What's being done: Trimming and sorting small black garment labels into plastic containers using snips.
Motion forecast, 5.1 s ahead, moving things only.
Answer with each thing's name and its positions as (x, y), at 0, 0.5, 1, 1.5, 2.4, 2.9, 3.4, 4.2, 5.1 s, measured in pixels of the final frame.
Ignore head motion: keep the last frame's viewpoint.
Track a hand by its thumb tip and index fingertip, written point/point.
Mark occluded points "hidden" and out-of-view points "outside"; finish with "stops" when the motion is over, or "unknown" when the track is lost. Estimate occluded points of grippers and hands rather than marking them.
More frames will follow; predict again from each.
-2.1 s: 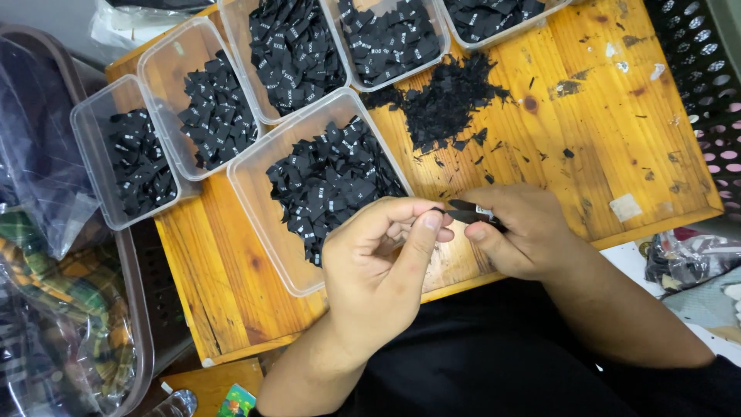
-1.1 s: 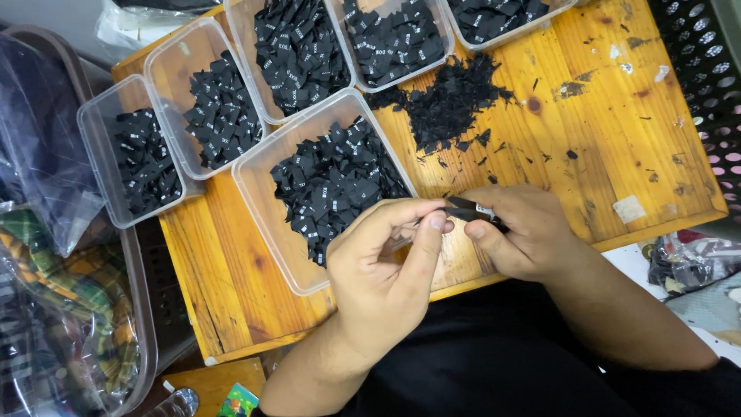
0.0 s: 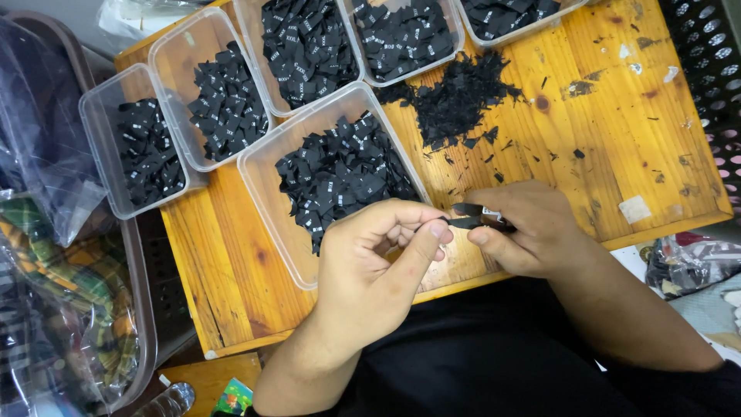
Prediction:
black thread snips: (482, 217) (483, 222) (480, 224) (485, 222) (483, 219) (485, 219) (497, 205) (501, 205) (501, 192)
small black garment label: (446, 220) (449, 228) (450, 228) (452, 223) (451, 215) (452, 214) (439, 212) (443, 233) (207, 159)
left hand: (443, 225)/(448, 225) (448, 233)/(451, 237) (454, 235)/(456, 236) (447, 229)/(454, 226) (448, 224)/(451, 214) (450, 223)/(452, 213) (436, 219)/(437, 201) (427, 233)/(458, 216) (205, 166)/(150, 119)
right hand: (474, 232)/(463, 209) (474, 239)/(460, 213) (471, 243)/(468, 237) (482, 238)/(469, 235) (481, 233)/(463, 221) (485, 230)/(460, 218) (494, 220)/(474, 206) (501, 220)/(474, 201) (500, 211)/(479, 191)

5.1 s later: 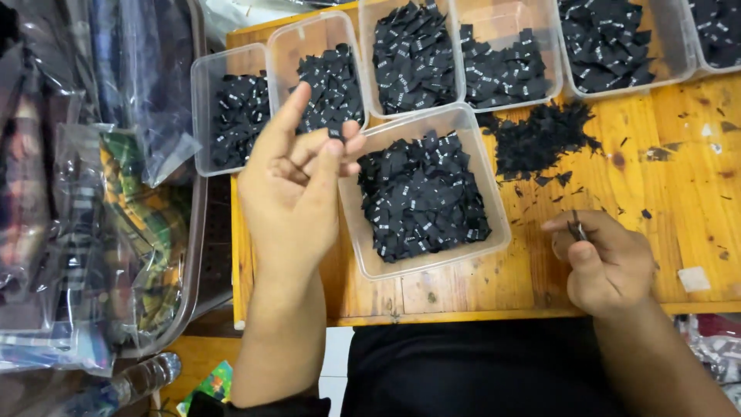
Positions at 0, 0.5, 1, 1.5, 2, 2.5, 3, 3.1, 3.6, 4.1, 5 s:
black thread snips: (578, 229) (584, 226) (586, 224) (582, 226) (580, 244) (596, 240) (563, 235) (556, 237) stops
small black garment label: hidden hidden hidden (459, 221) (540, 246) (551, 239) (547, 219) stops
left hand: (335, 139)/(300, 88) (333, 111)/(330, 107) (380, 200)/(390, 206) (457, 226)/(457, 236) (522, 252)/(528, 251) (564, 243)/(566, 230) (545, 227)/(549, 222) stops
right hand: (577, 246)/(551, 225) (581, 244)/(558, 222) (582, 244)/(558, 224) (579, 244)/(553, 225) (552, 263)/(541, 243) (554, 248)/(555, 238) (577, 253)/(537, 245) (569, 252)/(533, 245) stops

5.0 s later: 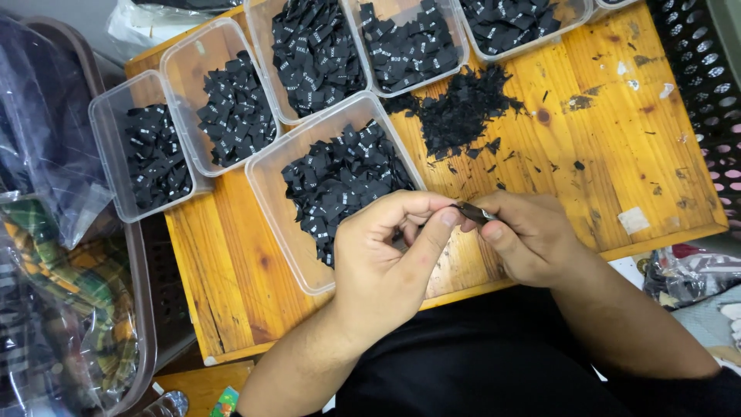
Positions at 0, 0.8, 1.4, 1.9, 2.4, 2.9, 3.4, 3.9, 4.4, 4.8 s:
black thread snips: (477, 214) (501, 207) (534, 224) (529, 224) (527, 227) (529, 228) (499, 219) (496, 223) stops
small black garment label: (454, 206) (457, 216) (488, 230) (486, 234) (478, 240) (475, 239) (461, 226) (452, 230) (458, 231) (459, 231)
left hand: (451, 213)/(455, 209) (455, 222)/(458, 204) (483, 236)/(480, 230) (484, 238)/(486, 230) (482, 246)/(481, 241) (487, 247)/(486, 238) (455, 225)/(459, 230) (454, 230)/(458, 232) (463, 231)/(464, 236) (465, 230)/(464, 236)
right hand: (490, 228)/(463, 223) (509, 227)/(472, 209) (498, 234)/(500, 226) (492, 234)/(493, 229) (490, 234)/(490, 232) (495, 237)/(496, 235) (495, 232)/(473, 213) (489, 239)/(472, 219) (490, 239)/(472, 219) (489, 242)/(479, 236)

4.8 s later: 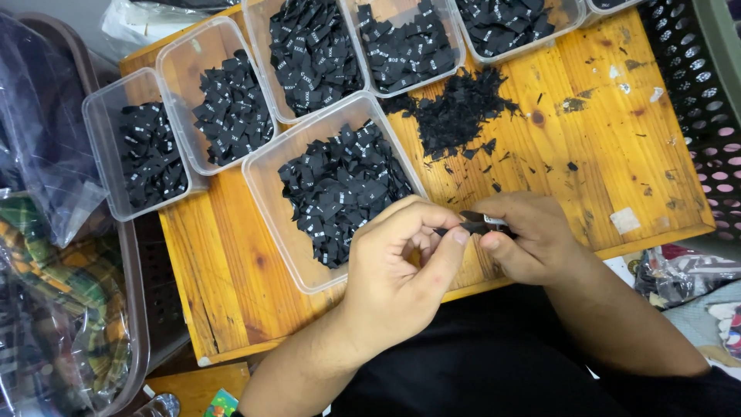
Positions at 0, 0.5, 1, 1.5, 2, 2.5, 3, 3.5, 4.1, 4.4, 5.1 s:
small black garment label: (456, 228) (450, 217) (441, 212) (446, 213) (447, 214) (447, 214) (444, 212) (446, 213) (450, 209) (453, 209) (447, 214)
left hand: (463, 228)/(461, 234) (450, 218)/(455, 215) (447, 221)/(446, 204) (453, 220)/(456, 208) (455, 222)/(457, 207) (454, 221)/(454, 209) (448, 216)/(451, 207) (453, 219)/(457, 210) stops
right hand: (485, 240)/(475, 235) (498, 231)/(476, 221) (488, 236)/(467, 220) (489, 232)/(469, 222) stops

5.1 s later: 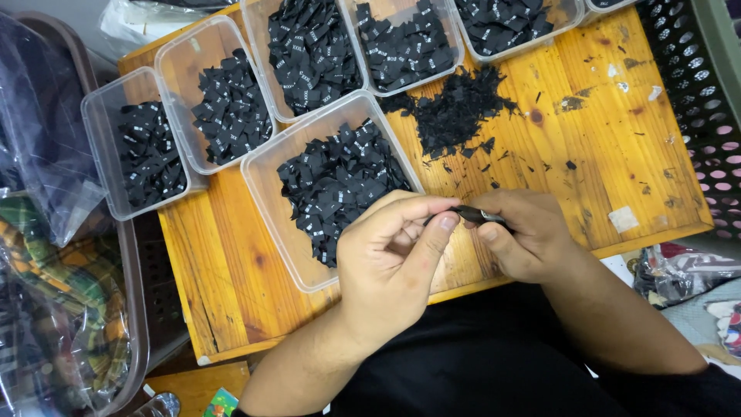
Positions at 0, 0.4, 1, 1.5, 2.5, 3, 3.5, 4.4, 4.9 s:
black thread snips: (480, 217) (480, 217) (482, 217) (480, 216) (483, 213) (482, 216) (492, 210) (506, 202) (519, 181)
small black garment label: (445, 212) (444, 213) (444, 212) (445, 213) (450, 210) (449, 213) (421, 201) (183, 176) hidden
left hand: (451, 217)/(455, 202) (450, 216)/(455, 204) (447, 213)/(449, 207) (449, 215)/(450, 207) (449, 212)/(451, 209) (451, 216)/(453, 213) (420, 211)/(429, 183) (188, 186)/(177, 182) (210, 149)/(190, 128)
right hand: (483, 227)/(466, 219) (483, 227)/(466, 222) (482, 228)/(468, 224) (483, 229)/(464, 216) (484, 226)/(467, 209) (481, 227)/(467, 219) (492, 225)/(478, 213) (502, 213)/(492, 198) (516, 200)/(506, 182)

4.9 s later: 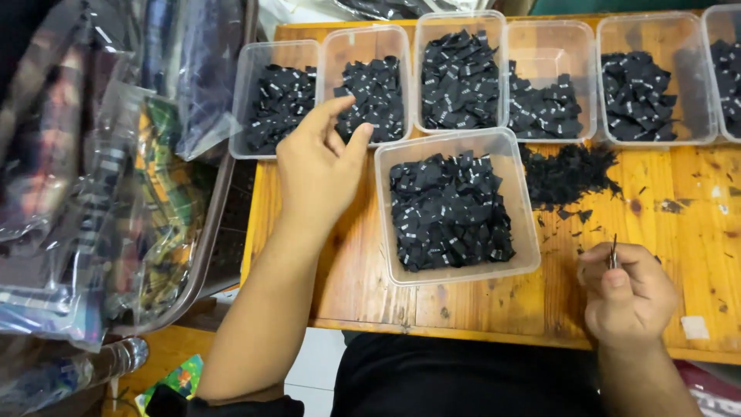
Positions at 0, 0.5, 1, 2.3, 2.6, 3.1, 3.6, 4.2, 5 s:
black thread snips: (614, 256) (597, 228) (588, 267) (660, 225) (647, 231) (651, 235) (582, 232) (594, 252) (600, 256)
small black garment label: hidden hidden hidden hidden hidden hidden (529, 231) (558, 245) (548, 244)
left hand: (364, 128)/(355, 104) (388, 190)/(392, 206) (416, 162)/(415, 164) (451, 206)/(462, 211) (425, 243)/(446, 237) (439, 238)/(438, 244) (512, 230)/(505, 234) (531, 258)/(527, 257) (555, 251)/(556, 244)
right hand: (610, 272)/(594, 254) (582, 235)/(602, 224) (576, 246)/(551, 277) (656, 212)/(627, 228) (646, 222)/(616, 235) (650, 226)/(616, 236) (547, 245)/(536, 228) (557, 248)/(550, 250) (551, 253)/(549, 253)

